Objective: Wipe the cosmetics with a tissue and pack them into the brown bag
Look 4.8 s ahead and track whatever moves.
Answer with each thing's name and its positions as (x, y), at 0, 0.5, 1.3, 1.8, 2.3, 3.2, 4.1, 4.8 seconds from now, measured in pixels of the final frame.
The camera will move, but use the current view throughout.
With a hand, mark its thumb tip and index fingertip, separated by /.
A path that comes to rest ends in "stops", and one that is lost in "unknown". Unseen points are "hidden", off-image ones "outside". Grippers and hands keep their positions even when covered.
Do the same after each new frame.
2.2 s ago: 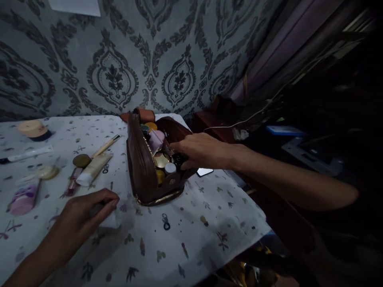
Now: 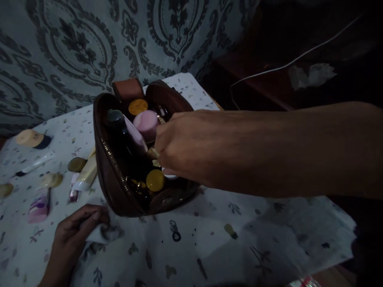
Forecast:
white tissue: (99, 237) (100, 236) (71, 240) (65, 200) (61, 171) (74, 280) (78, 283) (82, 267)
small black jar with gold lid: (77, 165) (77, 165) (77, 165) hidden hidden (108, 224) (119, 228) (114, 223)
left hand: (100, 210)/(103, 219) (97, 213)/(102, 219) (65, 236)/(76, 227) (79, 163)/(81, 156) (62, 165)/(63, 157) (56, 246)/(89, 217) (69, 267)/(107, 219) (78, 243)/(98, 223)

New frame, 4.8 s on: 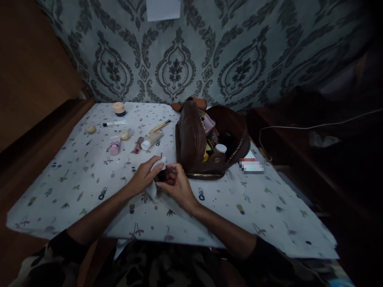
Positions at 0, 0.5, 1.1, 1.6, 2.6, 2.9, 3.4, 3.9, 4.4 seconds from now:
small black jar with gold lid: (162, 175) (157, 171) (157, 171) (154, 170) (156, 172) (157, 171) (157, 171) (157, 172) (165, 180)
left hand: (163, 163)/(165, 164) (156, 157)/(163, 160) (156, 158)/(160, 155) (155, 156)/(156, 160) (156, 158)/(157, 166) (157, 157)/(162, 163) (157, 157)/(161, 161) (159, 160)/(165, 157) (163, 172)/(173, 168)
right hand: (156, 184)/(167, 170) (156, 176)/(164, 168) (155, 172)/(164, 163) (154, 174)/(162, 164) (156, 173)/(159, 166) (160, 169)/(164, 168) (157, 172)/(159, 166) (159, 172)/(161, 165) (152, 183)/(158, 169)

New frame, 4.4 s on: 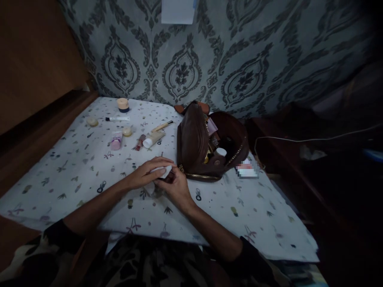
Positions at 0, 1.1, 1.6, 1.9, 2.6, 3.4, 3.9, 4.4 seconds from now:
white tissue: (163, 173) (151, 183) (148, 184) (151, 187) (162, 168) (162, 169) (155, 164) (157, 164)
small black jar with gold lid: (167, 178) (165, 167) (159, 174) (182, 167) (215, 144) hidden hidden hidden
left hand: (166, 169)/(175, 167) (161, 156)/(164, 165) (163, 160)/(158, 160) (169, 168)/(167, 167) (172, 160)/(167, 162) (172, 161)/(166, 164) (163, 159)/(158, 156) (165, 160)/(159, 156)
right hand: (154, 180)/(160, 167) (161, 173)/(165, 157) (157, 179)/(156, 166) (179, 175)/(184, 155) (216, 151)/(215, 145) (221, 143)/(220, 146) (232, 139)/(226, 142) (215, 155)/(214, 150)

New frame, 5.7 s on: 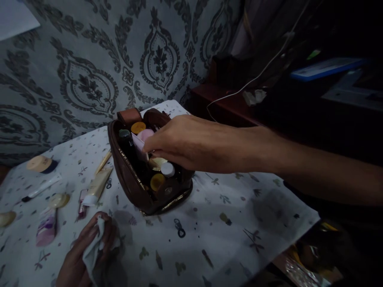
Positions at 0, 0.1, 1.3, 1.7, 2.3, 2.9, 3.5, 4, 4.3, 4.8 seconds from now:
white tissue: (95, 247) (95, 249) outside (20, 245) (48, 250) (86, 257) (79, 262) (89, 264) (93, 257) (84, 273)
small cream jar with yellow-gold lid: (59, 200) (59, 200) (59, 200) (59, 200) hidden hidden (114, 232) (125, 207) (127, 212) (122, 217)
left hand: (104, 226)/(104, 220) (103, 226)/(105, 220) (59, 255)/(66, 241) (12, 225)/(18, 215) (59, 204)/(58, 194) (86, 250)/(89, 235) (82, 244)/(87, 249) (81, 246)/(107, 230) (97, 252)/(109, 229) (79, 253)/(97, 243)

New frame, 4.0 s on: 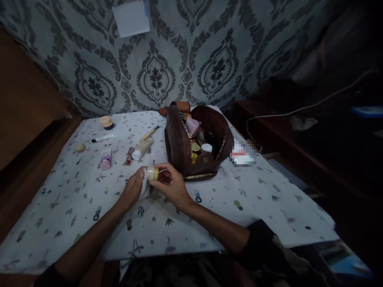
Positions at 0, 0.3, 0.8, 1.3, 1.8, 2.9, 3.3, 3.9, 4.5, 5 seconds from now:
white tissue: (144, 183) (146, 181) (141, 185) (139, 185) (140, 191) (146, 190) (147, 190) (147, 190) (112, 153) (111, 158)
small cream jar with yellow-gold lid: (152, 173) (152, 178) (148, 180) (147, 182) (150, 182) (193, 139) (191, 147) (191, 145) hidden hidden
left hand: (146, 169)/(153, 172) (152, 178)/(155, 172) (143, 172)/(148, 175) (143, 167)/(141, 170) (146, 170)/(145, 180) (151, 170)/(153, 176) (153, 172)/(154, 179) (153, 172)/(154, 179) (120, 136)/(119, 138) (115, 119)/(110, 116)
right hand: (150, 181)/(154, 168) (156, 185)/(150, 173) (146, 189)/(149, 173) (145, 193)/(145, 179) (146, 191)/(146, 175) (202, 141)/(203, 128) (199, 147)/(197, 143) (200, 145)/(198, 142) (201, 176)/(191, 172) (169, 190)/(163, 187)

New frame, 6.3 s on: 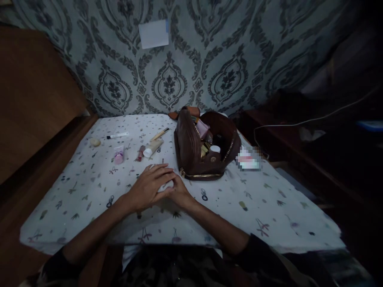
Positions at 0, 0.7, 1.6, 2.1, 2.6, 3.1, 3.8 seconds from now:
white tissue: (166, 187) (157, 189) (147, 164) (153, 175) (148, 178) (142, 178) (138, 175)
beige jar with blue lid: (161, 171) (163, 172) (157, 173) (160, 172) (154, 174) (152, 175) (148, 183)
left hand: (174, 188)/(178, 177) (154, 167)/(159, 159) (136, 158)/(156, 158) (159, 172)/(158, 155) (160, 174)/(155, 165) (140, 159)/(152, 157) (143, 159)/(140, 160)
right hand: (155, 187)/(156, 175) (157, 181)/(160, 165) (160, 175)/(163, 166) (161, 172)/(165, 164) (151, 187)/(158, 161) (156, 179)/(159, 170) (148, 193)/(151, 178)

